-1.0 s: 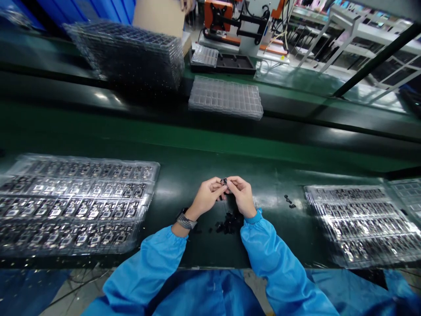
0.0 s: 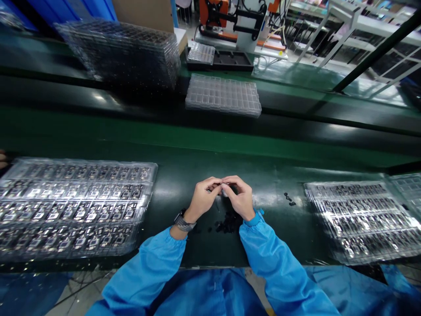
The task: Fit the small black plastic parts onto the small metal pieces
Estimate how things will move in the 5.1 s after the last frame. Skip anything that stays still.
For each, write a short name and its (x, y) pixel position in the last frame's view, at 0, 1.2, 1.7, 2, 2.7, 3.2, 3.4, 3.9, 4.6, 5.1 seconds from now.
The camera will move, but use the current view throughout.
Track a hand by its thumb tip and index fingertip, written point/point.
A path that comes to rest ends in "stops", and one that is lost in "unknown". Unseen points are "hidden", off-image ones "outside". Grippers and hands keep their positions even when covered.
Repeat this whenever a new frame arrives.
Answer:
small metal piece with black plastic part: (222, 184) (221, 182) (151, 211) (95, 204) (106, 199) hidden hidden hidden hidden hidden
left hand: (224, 185)/(225, 185) (219, 183)/(220, 181) (146, 220)/(150, 208) (107, 200)/(98, 197) (113, 192)/(106, 197) (115, 190)/(113, 190) (148, 184)/(147, 185) (226, 152)/(224, 156) (230, 156)/(229, 160) (230, 156)/(228, 161)
right hand: (224, 185)/(223, 183) (224, 191)/(227, 178) (232, 180)/(231, 179) (228, 181)/(227, 180) (226, 182)/(225, 181) (226, 182)/(224, 182) (226, 182)/(225, 181) (206, 194)/(211, 198) (207, 195)/(212, 198) (206, 198)/(213, 198)

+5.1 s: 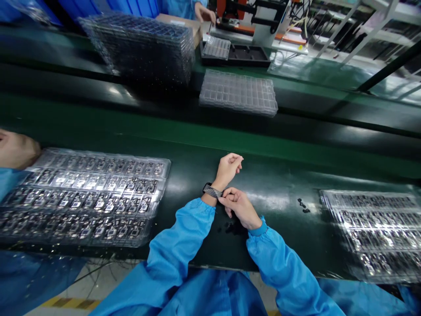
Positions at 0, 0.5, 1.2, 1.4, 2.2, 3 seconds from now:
left hand: (244, 156)/(242, 161) (245, 159)/(243, 163) (245, 161)/(244, 164) (245, 163)/(245, 166) (249, 170)/(250, 173) (247, 165)/(248, 169)
right hand: (219, 198)/(225, 199) (219, 197)/(224, 195) (228, 195)/(223, 201) (227, 208)/(214, 197) (213, 229)/(201, 203) (221, 199)/(229, 198)

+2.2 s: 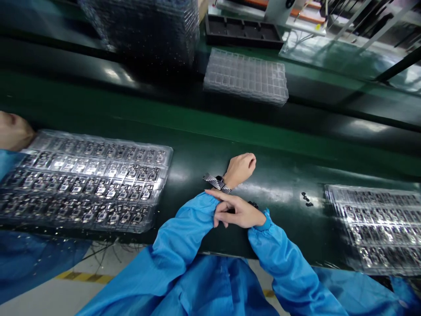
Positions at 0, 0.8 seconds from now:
right hand: (216, 219)/(205, 193) (225, 190)/(233, 188)

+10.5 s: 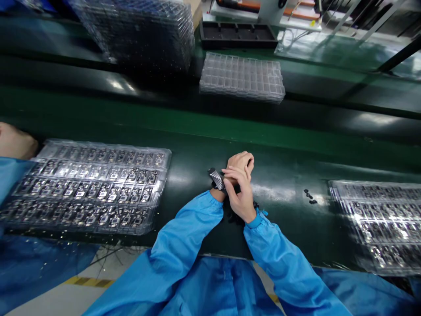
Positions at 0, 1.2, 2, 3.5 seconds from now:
right hand: (227, 181)/(224, 177) (223, 190)/(225, 174) (220, 196)/(218, 192) (224, 185)/(226, 189)

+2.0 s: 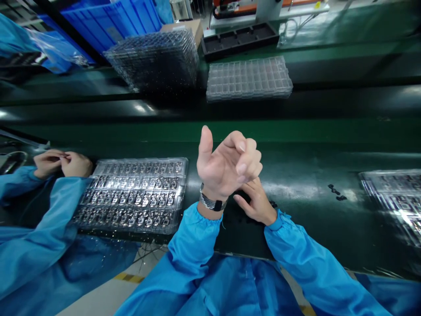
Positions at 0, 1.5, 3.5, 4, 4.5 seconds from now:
left hand: (202, 124)/(246, 142) (256, 153)/(255, 159) unknown
right hand: (235, 196)/(233, 192) (238, 185)/(241, 189) (241, 194)/(234, 187) (243, 195)/(237, 190) (248, 191)/(240, 189)

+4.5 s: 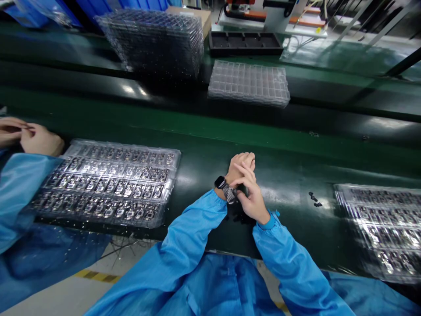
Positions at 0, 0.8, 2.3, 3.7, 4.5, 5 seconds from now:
left hand: (255, 161)/(255, 162) (248, 152)/(249, 156) (266, 149)/(265, 154) (268, 161)/(270, 166) (291, 167)/(284, 173) (247, 152)/(241, 156)
right hand: (239, 191)/(232, 188) (225, 192)/(228, 196) (230, 192)/(234, 196) (222, 200)/(223, 194) (228, 207)/(230, 203) (234, 208)/(233, 204)

